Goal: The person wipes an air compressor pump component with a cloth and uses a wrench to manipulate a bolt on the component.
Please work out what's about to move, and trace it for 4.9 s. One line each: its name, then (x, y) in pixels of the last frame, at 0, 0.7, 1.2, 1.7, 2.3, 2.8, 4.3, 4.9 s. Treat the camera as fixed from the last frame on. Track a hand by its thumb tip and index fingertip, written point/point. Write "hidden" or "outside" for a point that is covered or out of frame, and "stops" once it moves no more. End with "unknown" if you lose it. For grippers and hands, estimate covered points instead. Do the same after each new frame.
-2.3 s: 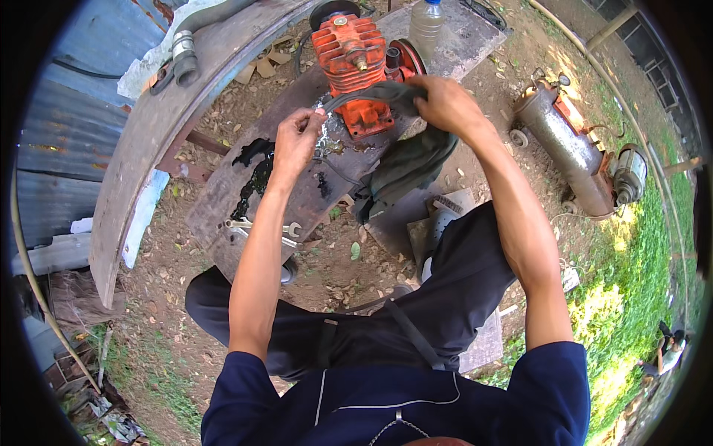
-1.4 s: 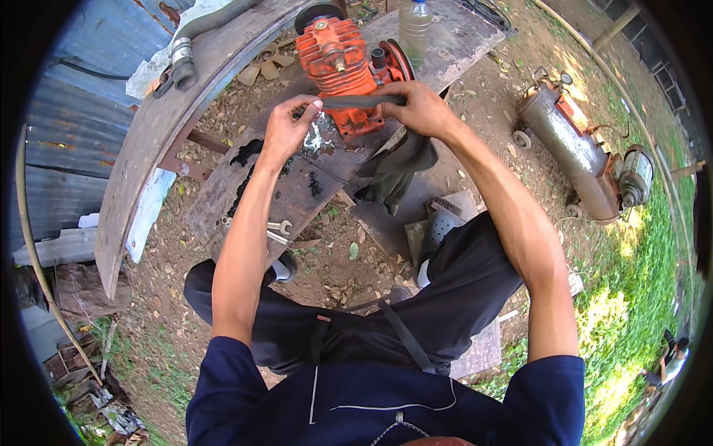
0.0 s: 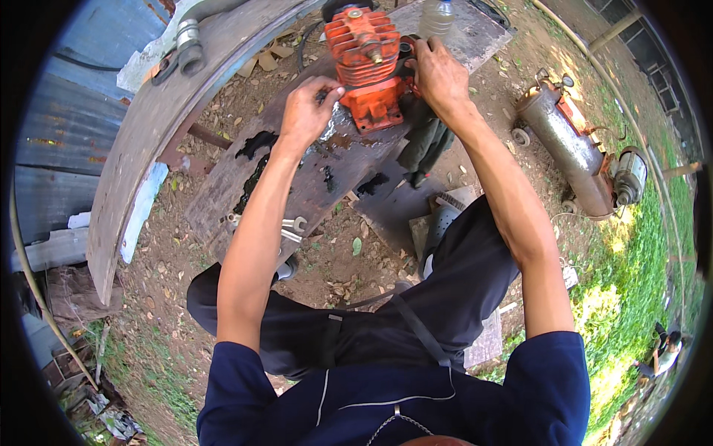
dark green cloth rag: (423, 136) (417, 146) (415, 148) (428, 145) (425, 164) (407, 152) (437, 144) (424, 135)
left hand: (341, 90)/(337, 86) (317, 89)/(315, 84) (336, 80)/(329, 77) (325, 76)/(320, 72) (314, 102)/(308, 100) (325, 78)/(317, 78) (309, 88)/(305, 89) (300, 116)/(297, 114)
right hand: (414, 63)/(417, 45) (398, 85)/(406, 78) (419, 75)/(429, 64) (412, 83)/(423, 67) (392, 118)/(400, 114) (376, 104)/(388, 102) (400, 78)/(424, 65) (397, 68)/(413, 52)

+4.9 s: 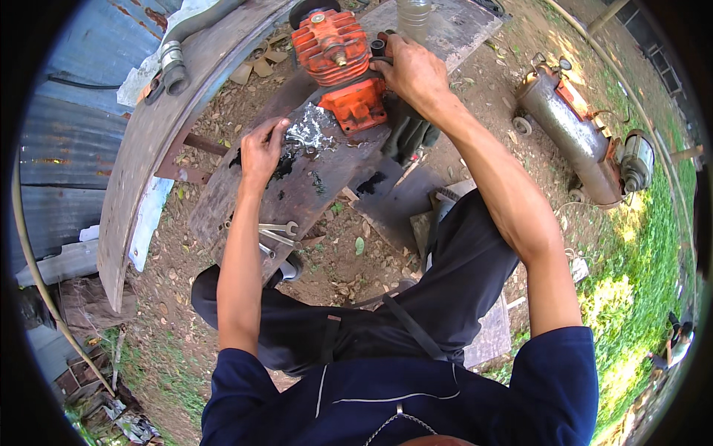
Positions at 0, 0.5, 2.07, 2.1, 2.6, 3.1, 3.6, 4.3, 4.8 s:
dark green cloth rag: (410, 132) (432, 144) (397, 148) (397, 148) (406, 167) (426, 118) (423, 123) (408, 106) (413, 119)
left hand: (285, 122)/(283, 120) (290, 138)/(293, 141) (330, 103)/(342, 105) (329, 102)/(341, 103) (272, 113)/(285, 113) (306, 81)/(314, 88) (314, 83)/(321, 93) (285, 86)/(292, 103) (282, 82)/(290, 102)
right hand: (375, 65)/(391, 47) (386, 117)/(404, 101) (393, 94)/(385, 97) (392, 96)/(383, 100) (380, 138)/(368, 142) (387, 67)/(396, 76) (391, 63)/(405, 75) (377, 59)/(390, 60) (393, 47)/(402, 45)

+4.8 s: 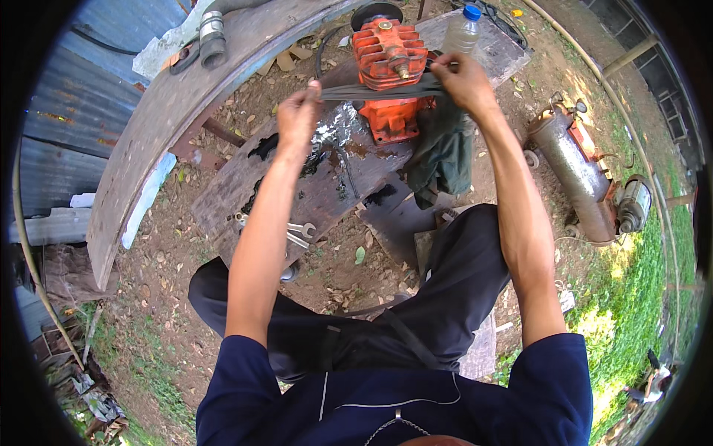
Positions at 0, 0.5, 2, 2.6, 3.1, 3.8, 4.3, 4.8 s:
dark green cloth rag: (441, 139) (445, 126) (456, 139) (449, 213) (486, 182) (470, 151) (432, 124) (439, 130)
left hand: (318, 81)/(322, 102) (321, 81)/(329, 100) (338, 123)/(345, 147) (353, 249)/(346, 255) (420, 137)/(386, 134) (390, 88)/(395, 98) (344, 74)/(348, 86) (336, 71)/(344, 77)
right hand: (432, 67)/(439, 67) (441, 62)/(446, 58) (462, 92)/(464, 85) (415, 138)/(429, 118) (483, 123)/(487, 101) (459, 93)/(475, 90) (423, 84)/(436, 79) (427, 70)/(438, 71)

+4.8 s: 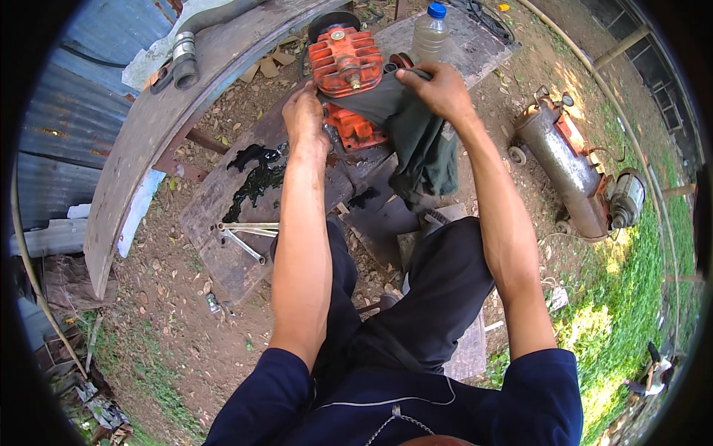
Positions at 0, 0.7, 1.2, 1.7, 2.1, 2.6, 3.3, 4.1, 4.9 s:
dark green cloth rag: (414, 134) (417, 134) (406, 129) (442, 155) (412, 141) (411, 121) (409, 120) (421, 125) (393, 134)
left hand: (310, 79)/(319, 85) (295, 88)/(299, 91) (266, 90)/(269, 90) (368, 121)/(355, 128) (362, 107)/(358, 120) (314, 88)/(317, 97) (324, 100)/(334, 112) (340, 93)/(350, 105) (334, 93)/(332, 99)
right hand: (400, 74)/(414, 74) (401, 70)/(412, 75) (393, 80)/(404, 81) (443, 114)/(450, 118) (409, 91)/(412, 100) (437, 59)/(447, 64) (421, 79)/(420, 84) (438, 74)/(432, 83) (392, 77)/(401, 81)

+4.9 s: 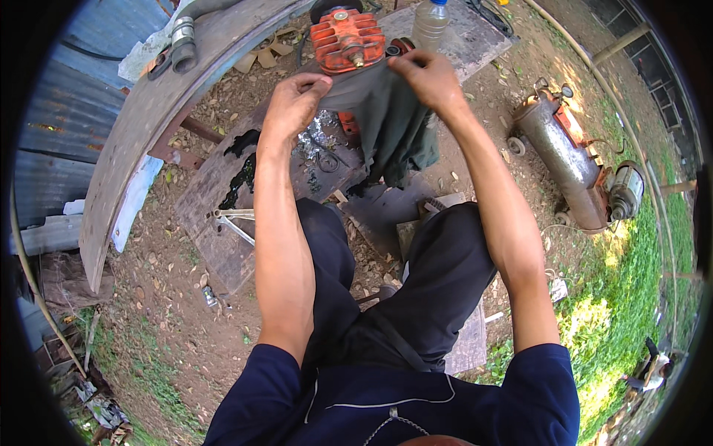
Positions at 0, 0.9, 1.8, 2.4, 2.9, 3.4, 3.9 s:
dark green cloth rag: (392, 117) (395, 106) (407, 101) (389, 115) (392, 116) (386, 107) (387, 106)
left hand: (332, 76)/(330, 82) (312, 70)/(303, 65) (312, 56)/(293, 52) (292, 81)/(287, 80) (301, 59)/(302, 66) stops
right hand: (391, 61)/(400, 65) (404, 50)/(408, 58) (421, 44)/(421, 52) (395, 70)/(402, 79) (387, 62)/(394, 68) (391, 45)/(395, 53) (394, 41)/(400, 50)

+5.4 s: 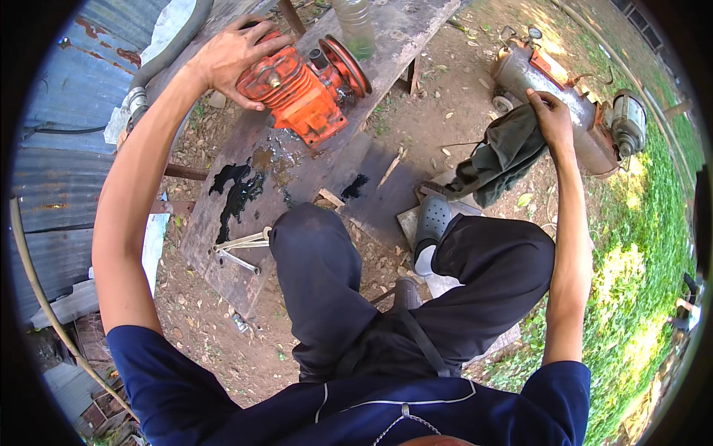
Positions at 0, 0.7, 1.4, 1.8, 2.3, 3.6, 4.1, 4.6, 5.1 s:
dark green cloth rag: (501, 154) (491, 150) (375, 124) (351, 124) (346, 122) (363, 112) (378, 116) (359, 119) (389, 108)
left hand: (254, 99)/(290, 37) (331, 57)/(280, 32) (339, 116)/(333, 119) (280, 111)/(284, 127) (268, 97)/(271, 108) (290, 108)/(286, 116) (290, 105)/(286, 111) (275, 108)/(274, 113) (254, 103)/(266, 114)
right hand: (530, 90)/(533, 95) (486, 96)/(499, 94) (371, 78)/(373, 69) (335, 85)/(343, 74) (335, 74)/(347, 65) (365, 73)/(379, 68) (368, 68)/(384, 64) (344, 87)/(355, 83) (391, 48)/(398, 55)

